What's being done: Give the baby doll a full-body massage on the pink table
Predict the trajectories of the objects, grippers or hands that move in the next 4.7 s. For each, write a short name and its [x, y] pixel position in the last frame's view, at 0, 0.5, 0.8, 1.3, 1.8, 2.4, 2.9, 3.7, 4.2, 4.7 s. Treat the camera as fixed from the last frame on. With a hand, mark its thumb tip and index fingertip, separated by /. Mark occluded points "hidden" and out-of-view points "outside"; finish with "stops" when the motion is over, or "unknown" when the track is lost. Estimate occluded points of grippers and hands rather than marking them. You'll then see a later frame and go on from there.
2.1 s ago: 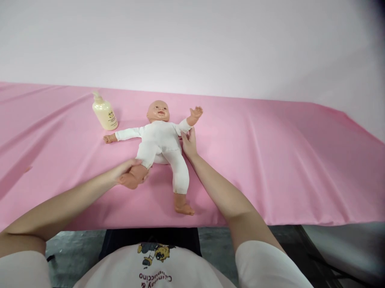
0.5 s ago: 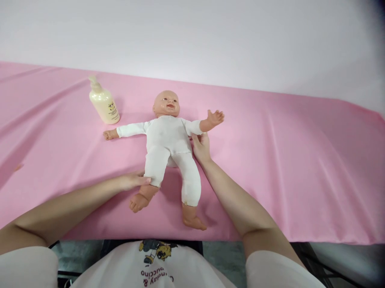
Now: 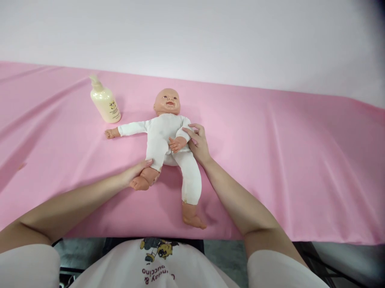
right hand: [187, 137]/[180, 130] [191, 133]/[192, 124] [198, 128]/[197, 124] [189, 135]/[188, 127] [187, 137]/[183, 129] [200, 127]/[198, 125] [188, 137]/[182, 128] [199, 127]/[198, 127] [192, 132]/[193, 127] [188, 138]/[182, 129]

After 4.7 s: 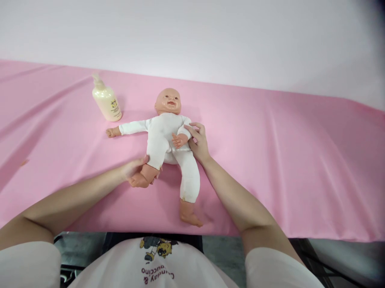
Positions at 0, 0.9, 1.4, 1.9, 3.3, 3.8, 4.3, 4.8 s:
left hand: [145, 155]/[157, 171] [144, 162]/[156, 179] [146, 169]/[157, 183] [145, 176]/[154, 188] [147, 161]/[155, 181] [148, 157]/[156, 176] [146, 190]/[159, 197] [144, 157]/[154, 178]
right hand: [188, 136]/[182, 128] [194, 129]/[193, 126] [190, 133]/[191, 124] [197, 127]/[197, 126] [190, 132]/[190, 126] [190, 135]/[185, 126] [199, 126]/[197, 125] [189, 136]/[184, 128]

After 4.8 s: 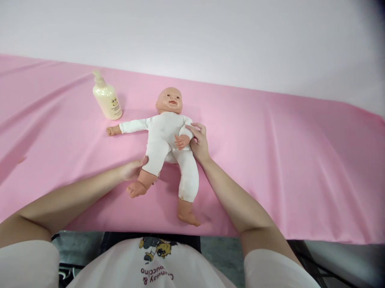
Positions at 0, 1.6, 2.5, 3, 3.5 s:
right hand: [190, 136]/[185, 127] [189, 135]/[186, 125] [188, 136]/[185, 130] [186, 137]/[181, 130] [197, 129]/[196, 129]

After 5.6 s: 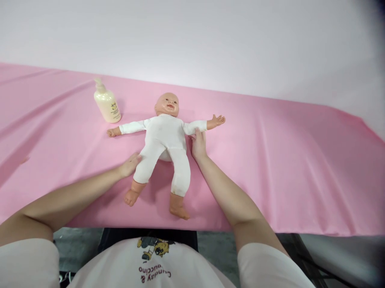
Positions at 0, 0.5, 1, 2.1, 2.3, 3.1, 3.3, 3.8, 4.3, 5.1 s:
left hand: [142, 156]/[151, 170] [154, 169]/[137, 167] [200, 145]/[200, 124] [205, 127]/[202, 128] [204, 127]/[204, 128] [199, 129]/[206, 129] [199, 128]/[206, 127] [201, 129]/[205, 130] [202, 125]/[204, 130] [200, 129]/[200, 127]
right hand: [197, 128]/[194, 126] [206, 125]/[206, 118] [189, 132]/[192, 118] [192, 130]/[189, 121] [197, 130]/[189, 123] [201, 128]/[192, 126] [202, 126]/[192, 125] [196, 128]/[193, 125] [193, 129]/[190, 125] [184, 133]/[187, 124]

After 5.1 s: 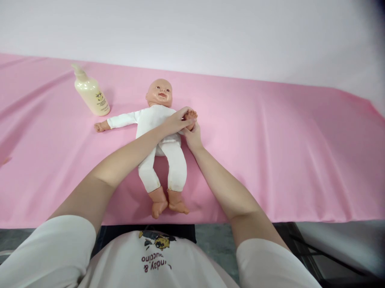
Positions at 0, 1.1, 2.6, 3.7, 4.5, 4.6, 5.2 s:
left hand: [195, 119]/[195, 117] [194, 123]/[199, 115] [191, 118]/[200, 115] [189, 113]/[195, 114] [131, 117]/[126, 106] [126, 129]/[122, 118] [121, 124]/[115, 110]
right hand: [178, 124]/[181, 114] [181, 121]/[182, 114] [181, 122]/[183, 114] [179, 125]/[193, 108] [197, 119]/[221, 115] [196, 120]/[218, 113] [124, 123]/[119, 107]

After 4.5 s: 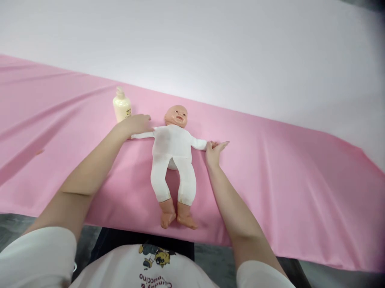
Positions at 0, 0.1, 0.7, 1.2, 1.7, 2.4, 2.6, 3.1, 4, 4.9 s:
left hand: [154, 131]/[150, 121] [146, 139]/[143, 129] [142, 135]/[139, 123] [151, 136]/[151, 126] [155, 146]/[159, 138] [152, 143]/[157, 137] [149, 143]/[156, 136] [154, 143]/[152, 130] [152, 143]/[152, 129] [154, 144]/[153, 139]
right hand: [208, 141]/[229, 141] [207, 142]/[227, 139] [149, 135]/[146, 121] [151, 138]/[147, 129] [153, 147]/[149, 144] [152, 144]/[148, 143] [148, 143]/[148, 143] [149, 138]/[143, 138] [148, 140]/[144, 140] [149, 140]/[148, 141]

